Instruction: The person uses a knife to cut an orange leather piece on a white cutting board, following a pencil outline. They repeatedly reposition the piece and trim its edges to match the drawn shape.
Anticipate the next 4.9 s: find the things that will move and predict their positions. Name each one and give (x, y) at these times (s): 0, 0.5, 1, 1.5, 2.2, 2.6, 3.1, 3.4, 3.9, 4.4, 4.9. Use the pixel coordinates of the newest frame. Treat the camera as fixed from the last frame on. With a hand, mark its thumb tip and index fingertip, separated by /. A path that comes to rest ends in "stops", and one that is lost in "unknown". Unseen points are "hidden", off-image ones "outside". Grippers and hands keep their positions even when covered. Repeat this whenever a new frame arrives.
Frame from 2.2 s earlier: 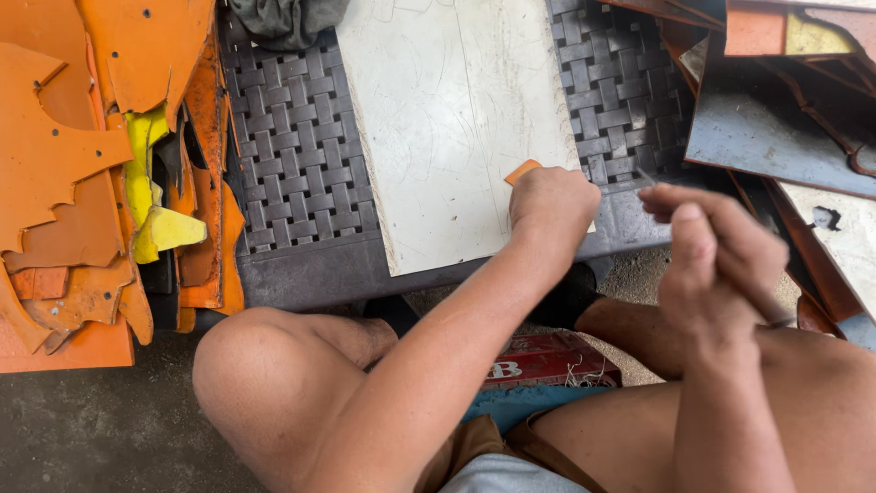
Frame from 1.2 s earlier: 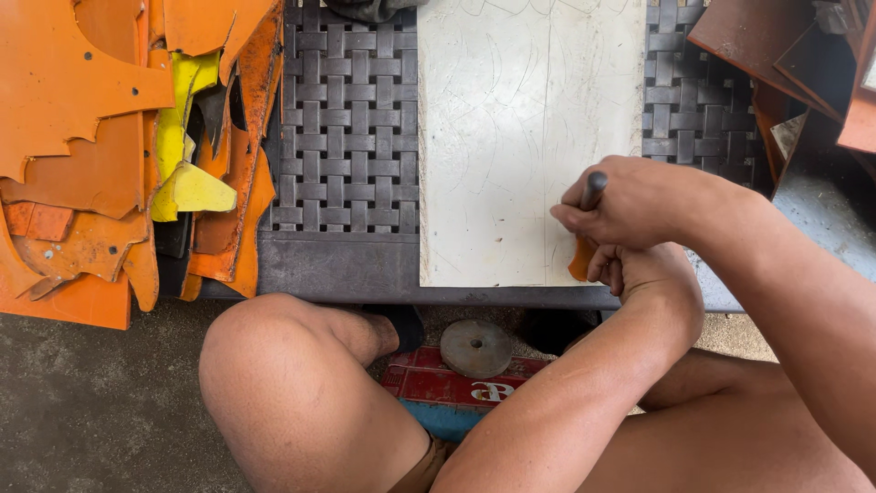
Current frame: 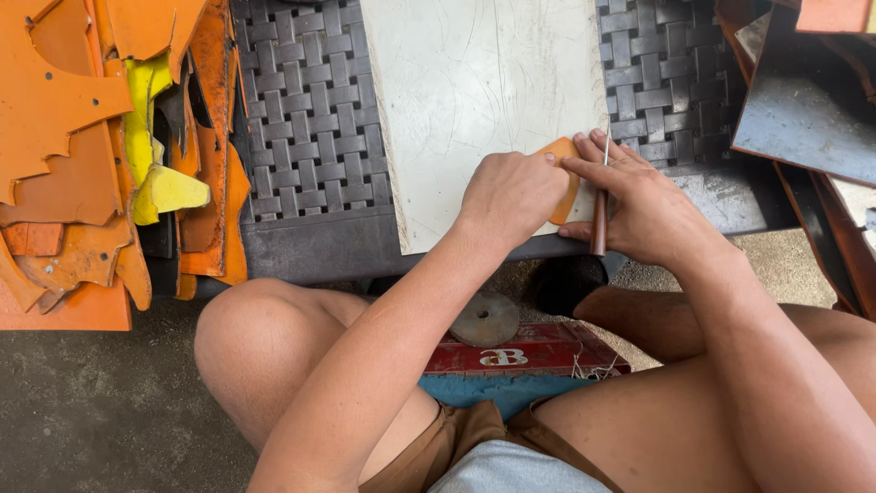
awl-like knife with brown handle: (601, 203) (600, 195) (600, 195) (600, 195) (601, 189) (618, 169) (615, 166) (612, 164) (610, 164) stops
left hand: (537, 188)/(528, 194) (550, 176)/(534, 181) (549, 175)/(531, 183) (547, 176)/(527, 197) (550, 177)/(526, 197) (538, 200)/(546, 169) (554, 209)/(545, 179) (552, 207)/(545, 178) (554, 206)/(542, 179) stops
right hand: (560, 240)/(562, 160) (564, 230)/(565, 168) (565, 230)/(568, 171) (565, 234)/(566, 174) (579, 205)/(564, 169) (594, 167)/(585, 150) (578, 173)/(581, 148) (577, 169)/(582, 146) (576, 169)/(581, 144) (573, 171)/(579, 148) (572, 175)/(579, 154)

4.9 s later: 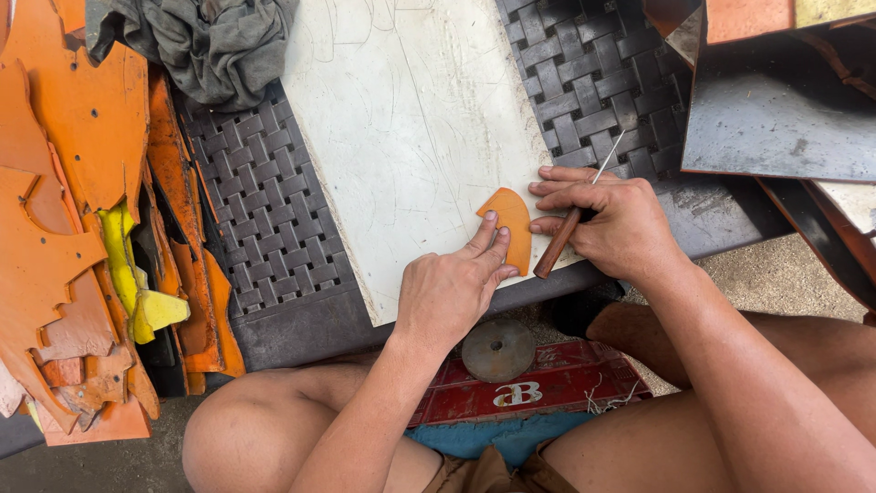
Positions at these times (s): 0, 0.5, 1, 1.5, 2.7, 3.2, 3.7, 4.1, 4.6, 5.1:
small orange curved template piece: (511, 227) (511, 230) (512, 232) (511, 231) (512, 228) (514, 229) (512, 230) (502, 219) (523, 253) (535, 271)
awl-like knife with brown handle: (574, 215) (574, 219) (575, 220) (576, 220) (575, 218) (577, 217) (578, 218) (590, 203) (552, 177) (462, 227)
left hand: (518, 270)/(507, 239) (513, 271)/(506, 241) (512, 274)/(505, 242) (511, 272)/(505, 243) (516, 271)/(507, 239) (517, 272)/(508, 240) (515, 271)/(507, 236) (526, 270)/(529, 277) (534, 253)/(518, 225) (566, 255)/(550, 228)
right hand: (535, 229)/(540, 203) (534, 230)/(540, 207) (533, 232)/(539, 209) (533, 230)/(541, 207) (535, 229)/(541, 205) (536, 230)/(543, 206) (535, 229)/(543, 205) (540, 212)/(549, 199) (469, 187)/(493, 190) (425, 263)/(474, 282)

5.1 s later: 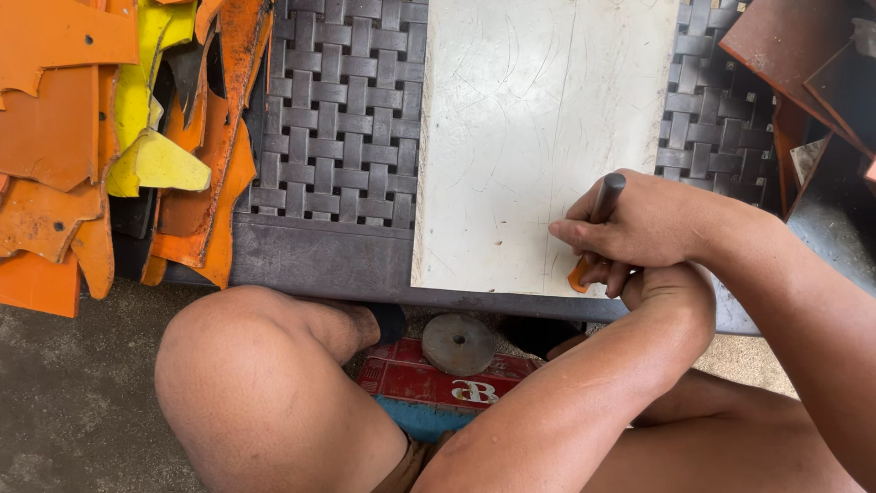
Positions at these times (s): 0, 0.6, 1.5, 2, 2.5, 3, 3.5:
small orange curved template piece: (580, 271) (583, 276) (589, 246) (568, 257) (494, 224) (494, 255) (530, 238)
awl-like knife with brown handle: (604, 205) (583, 232) (649, 156) (790, 299) (661, 289) (689, 285) (666, 290)
left hand: (618, 266)/(613, 237) (624, 271)/(615, 245) (615, 271)/(601, 259) (551, 321)/(536, 321) (483, 276)/(464, 247) (483, 230)/(491, 227) (514, 272)/(528, 225)
right hand: (542, 227)/(580, 263) (551, 240)/(582, 244) (591, 159)/(603, 191) (723, 267)/(729, 248) (628, 287)/(654, 266) (659, 262)/(665, 258) (635, 277)/(645, 259)

